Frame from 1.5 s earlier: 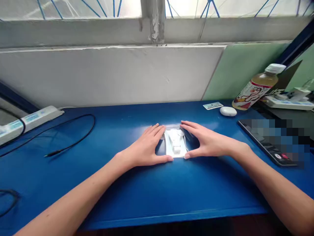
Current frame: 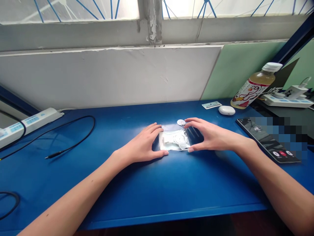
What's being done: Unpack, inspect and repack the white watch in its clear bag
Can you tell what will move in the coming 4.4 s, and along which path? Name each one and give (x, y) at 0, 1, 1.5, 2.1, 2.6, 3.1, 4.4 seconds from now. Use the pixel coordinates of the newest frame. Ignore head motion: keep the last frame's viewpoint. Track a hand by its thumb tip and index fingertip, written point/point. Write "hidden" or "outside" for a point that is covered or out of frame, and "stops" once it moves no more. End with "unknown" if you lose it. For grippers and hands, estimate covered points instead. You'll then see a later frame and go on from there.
clear plastic bag with white insert: (175, 140) (173, 142) (174, 133) (173, 140) (173, 142) stops
left hand: (169, 154)/(165, 131) (171, 157)/(165, 131) (169, 139)/(172, 129) (170, 146)/(169, 125) (169, 150)/(169, 134) (169, 151)/(171, 134) (172, 157)/(168, 137)
right hand: (190, 151)/(184, 129) (188, 152)/(180, 133) (187, 134)/(178, 132) (181, 134)/(182, 133) (184, 153)/(179, 132) (183, 147)/(182, 135) (188, 142)/(175, 136)

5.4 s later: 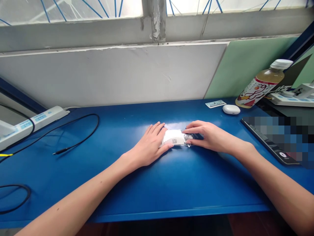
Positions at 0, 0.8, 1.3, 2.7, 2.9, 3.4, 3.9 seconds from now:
white wristwatch: hidden (189, 137) (191, 136) (202, 108) (192, 116) (179, 119) (169, 112)
left hand: (173, 146)/(169, 133) (174, 147)/(170, 133) (174, 148)/(170, 133) (172, 148)/(169, 126) (171, 136)/(164, 110) (168, 130)/(173, 130) (174, 127)/(182, 133)
right hand: (188, 142)/(181, 134) (194, 139)/(191, 137) (189, 145)/(184, 135) (209, 112)/(199, 109) (197, 119)/(188, 114) (175, 121)/(176, 105) (168, 93)/(163, 109)

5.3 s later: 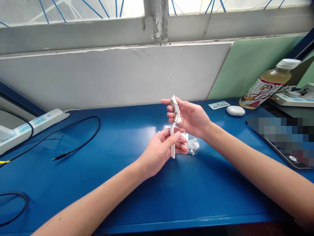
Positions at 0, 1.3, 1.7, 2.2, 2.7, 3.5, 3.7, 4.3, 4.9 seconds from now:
clear plastic bag with white insert: (189, 144) (189, 144) (189, 144) (189, 144) (189, 144) (189, 144) (189, 144) (189, 144) (179, 143)
white wristwatch: (176, 111) (182, 104) (175, 115) (174, 115) (175, 117) (178, 119) (179, 117) (183, 131) (194, 129)
left hand: (182, 131)/(186, 132) (167, 117)/(182, 121) (185, 134)/(187, 129) (178, 126)/(185, 132) (182, 128)/(190, 138) (183, 132)/(190, 138) (184, 131)/(192, 137) (170, 136)/(181, 128) (177, 151)/(176, 128)
right hand: (174, 99)/(164, 101) (183, 90)/(183, 93) (167, 115)/(178, 114) (167, 109)/(165, 103) (170, 104)/(157, 107) (172, 105)/(159, 102) (172, 102)/(159, 104) (190, 137)/(182, 128) (200, 132)/(195, 127)

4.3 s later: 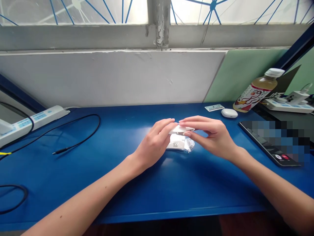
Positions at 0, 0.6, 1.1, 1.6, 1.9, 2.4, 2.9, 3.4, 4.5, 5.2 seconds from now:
clear plastic bag with white insert: (178, 142) (176, 141) (174, 135) (174, 136) (175, 138) (174, 138) (176, 138) (174, 138) (176, 141) (176, 141)
white wristwatch: (180, 128) (191, 127) (188, 132) (187, 134) (184, 135) hidden hidden hidden hidden hidden
left hand: (168, 134)/(178, 126) (174, 148)/(173, 127) (172, 141)/(172, 125) (172, 142)/(172, 132) (174, 145)/(174, 133) (173, 145)/(173, 134) (174, 145)/(174, 133) (174, 144)/(174, 135) (176, 153)/(176, 135) (176, 153)/(176, 135)
right hand: (186, 134)/(179, 125) (196, 130)/(191, 126) (191, 133)/(187, 129) (193, 137)/(185, 133) (189, 138)/(184, 137) (187, 139)/(183, 135) (190, 134)/(185, 132) (189, 144)/(179, 124) (186, 145)/(184, 144) (187, 142)/(180, 141)

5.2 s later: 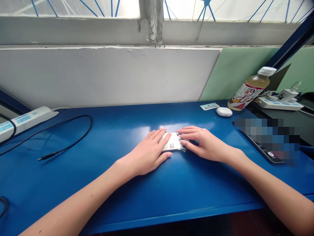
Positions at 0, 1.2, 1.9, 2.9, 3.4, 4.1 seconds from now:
clear plastic bag with white insert: (172, 142) (171, 141) (171, 142) (174, 140) (176, 133) (179, 145)
white wristwatch: hidden hidden hidden hidden (180, 131) (181, 138)
left hand: (171, 154)/(172, 135) (171, 153)/(173, 136) (170, 152)/(172, 136) (168, 148)/(173, 133) (169, 143)/(175, 131) (165, 139)/(167, 134)
right hand: (182, 143)/(176, 142) (182, 148)/(178, 146) (180, 145)/(177, 146) (188, 136)/(176, 131) (193, 126)/(189, 125) (187, 127)/(180, 128)

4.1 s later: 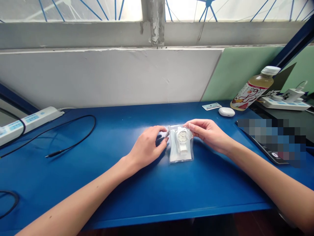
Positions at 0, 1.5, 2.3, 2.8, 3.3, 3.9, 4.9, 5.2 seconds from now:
clear plastic bag with white insert: (181, 144) (182, 146) (176, 144) (176, 143) (176, 143) (177, 143) (176, 139) (176, 139)
white wristwatch: (183, 138) (181, 141) (177, 141) (177, 141) (177, 141) (178, 140) stops
left hand: (166, 138)/(168, 134) (163, 142)/(168, 143) (174, 158)/(166, 128) (174, 162)/(166, 128) (174, 164)/(166, 128) (166, 147)/(167, 132) (168, 152)/(165, 130) (168, 152)/(165, 130)
right hand: (188, 127)/(181, 128) (186, 140)/(181, 129) (187, 160)/(181, 127) (188, 160)/(182, 126) (188, 160)/(181, 125) (191, 140)/(193, 139) (193, 149)/(186, 131) (193, 150)/(186, 131)

